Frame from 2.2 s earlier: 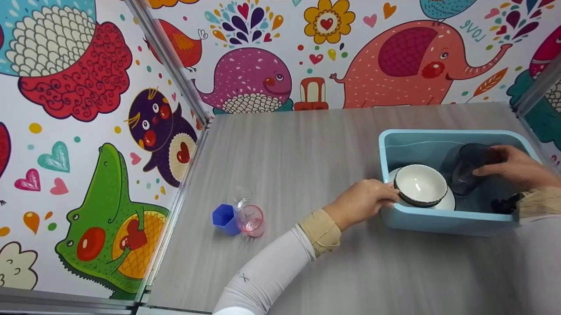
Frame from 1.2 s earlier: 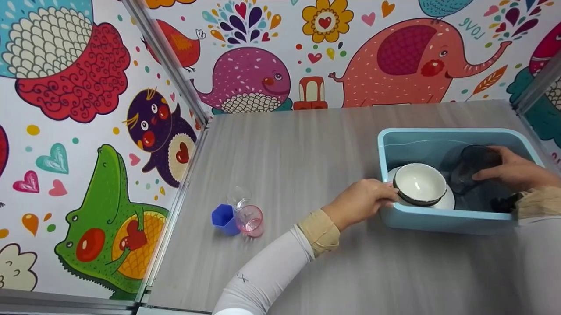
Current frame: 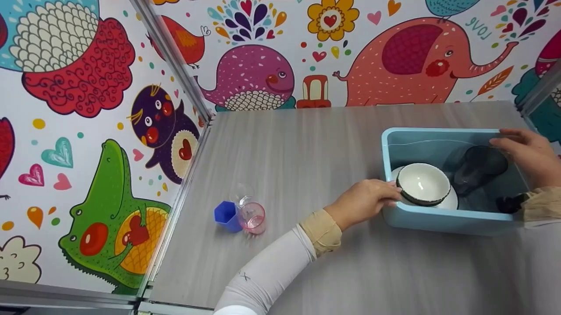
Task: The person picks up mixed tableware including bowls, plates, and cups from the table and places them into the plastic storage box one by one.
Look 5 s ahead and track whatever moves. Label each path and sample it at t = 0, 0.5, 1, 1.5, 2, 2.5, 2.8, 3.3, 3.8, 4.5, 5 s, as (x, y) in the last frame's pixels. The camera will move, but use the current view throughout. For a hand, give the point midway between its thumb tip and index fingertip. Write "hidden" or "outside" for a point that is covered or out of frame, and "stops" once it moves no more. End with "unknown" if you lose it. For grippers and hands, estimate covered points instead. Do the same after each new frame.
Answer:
left hand: (399, 206) (400, 208) (392, 200) (355, 202) (329, 203) (306, 200) (293, 201) (271, 193) (255, 189) (244, 194) (245, 197)
right hand: (499, 136) (496, 129) (481, 130) (469, 133) (457, 135) (451, 138) (453, 139) (456, 139) (446, 146) (435, 159) (434, 160)

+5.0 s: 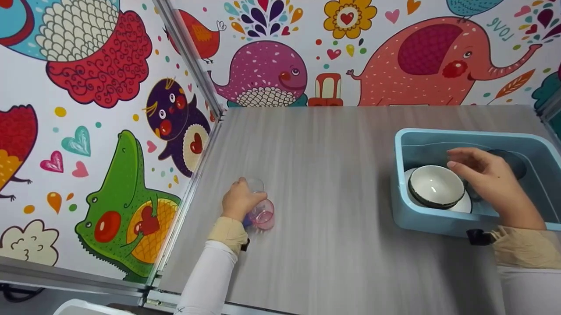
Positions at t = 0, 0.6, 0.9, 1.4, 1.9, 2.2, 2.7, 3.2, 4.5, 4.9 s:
clear colorless cup: (254, 187) (255, 186) (254, 186) (255, 183) (266, 176) (277, 174) (297, 172) (317, 171) (360, 174) (370, 177)
left hand: (255, 193) (254, 192) (254, 192) (255, 189) (265, 179) (276, 176) (297, 170) (319, 171) (362, 176) (373, 179)
right hand: (449, 163) (450, 167) (450, 167) (453, 167) (452, 168) (450, 170) (442, 172) (432, 172) (406, 180) (399, 183)

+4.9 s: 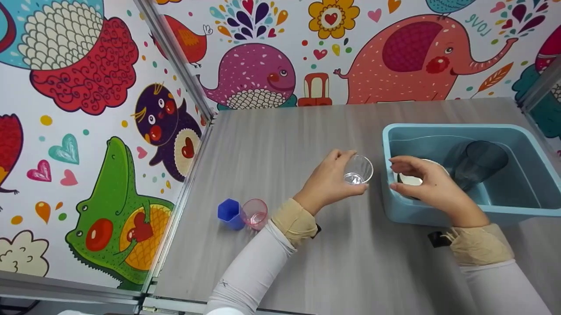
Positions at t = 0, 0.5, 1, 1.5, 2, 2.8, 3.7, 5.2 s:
clear colorless cup: (357, 171) (370, 166) (383, 165) (393, 163) (394, 163) (402, 162) (452, 148) (506, 119)
left hand: (362, 174) (376, 170) (388, 167) (397, 166) (397, 166) (390, 171) (373, 176) (358, 180)
right hand: (388, 177) (381, 178) (382, 176) (384, 174) (385, 175) (398, 172) (445, 156) (499, 122)

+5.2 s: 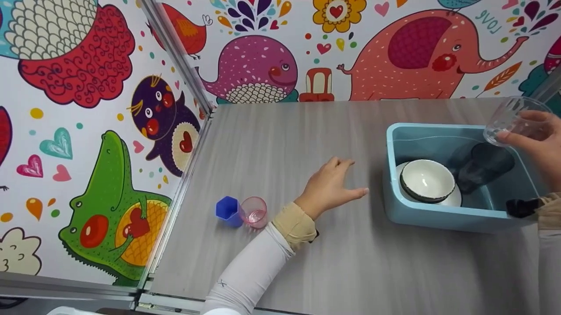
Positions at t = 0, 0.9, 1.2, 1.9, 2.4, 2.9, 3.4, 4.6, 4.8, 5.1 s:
clear colorless cup: (515, 122) (511, 123) (505, 128) (496, 145) (494, 148) (485, 159) stops
left hand: (360, 181) (346, 184) (337, 184) (333, 190) (332, 191) (322, 191) (306, 189) (261, 200) (262, 206) (263, 209)
right hand: (507, 125) (508, 121) (503, 128) (494, 139) (496, 145) (495, 152) (487, 155) stops

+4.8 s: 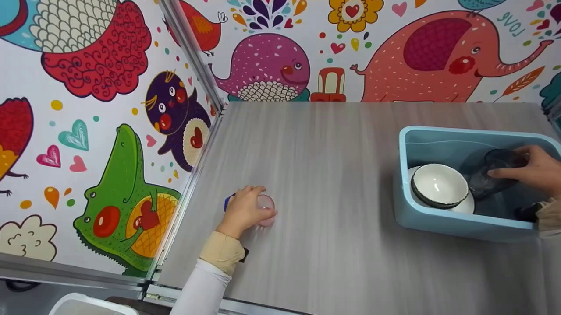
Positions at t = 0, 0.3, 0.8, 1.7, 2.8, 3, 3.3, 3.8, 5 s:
clear colorless cup: (501, 166) (501, 166) (503, 167) (512, 171) stops
pink translucent cup: (265, 210) (265, 210) (265, 209) (269, 204) (298, 190) (303, 188) (314, 189) (331, 187) (371, 187)
left hand: (270, 204) (271, 207) (270, 210) (274, 206) (302, 191) (308, 189) (317, 188) (337, 185) (378, 189)
right hand: (506, 165) (506, 165) (505, 163) (514, 141) (487, 142) (477, 148) (464, 154) (441, 164) (385, 190)

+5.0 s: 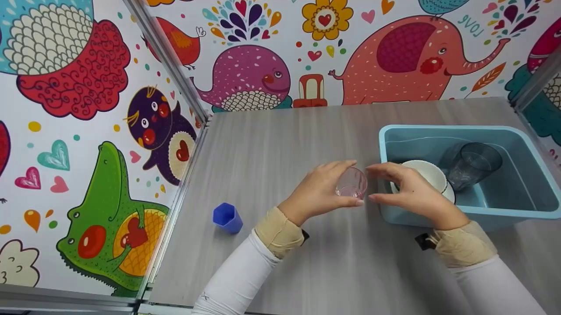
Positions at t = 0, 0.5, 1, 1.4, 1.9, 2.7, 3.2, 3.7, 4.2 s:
pink translucent cup: (351, 185) (355, 185) (358, 185) (359, 185) (368, 181) (400, 159) (419, 147) (455, 135) (479, 129)
left hand: (360, 187) (364, 187) (367, 188) (368, 190) (361, 190) (352, 197) (345, 198) (340, 198) (337, 198)
right hand: (368, 188) (360, 191) (357, 191) (359, 192) (370, 185) (402, 164) (422, 153) (456, 136) (486, 124)

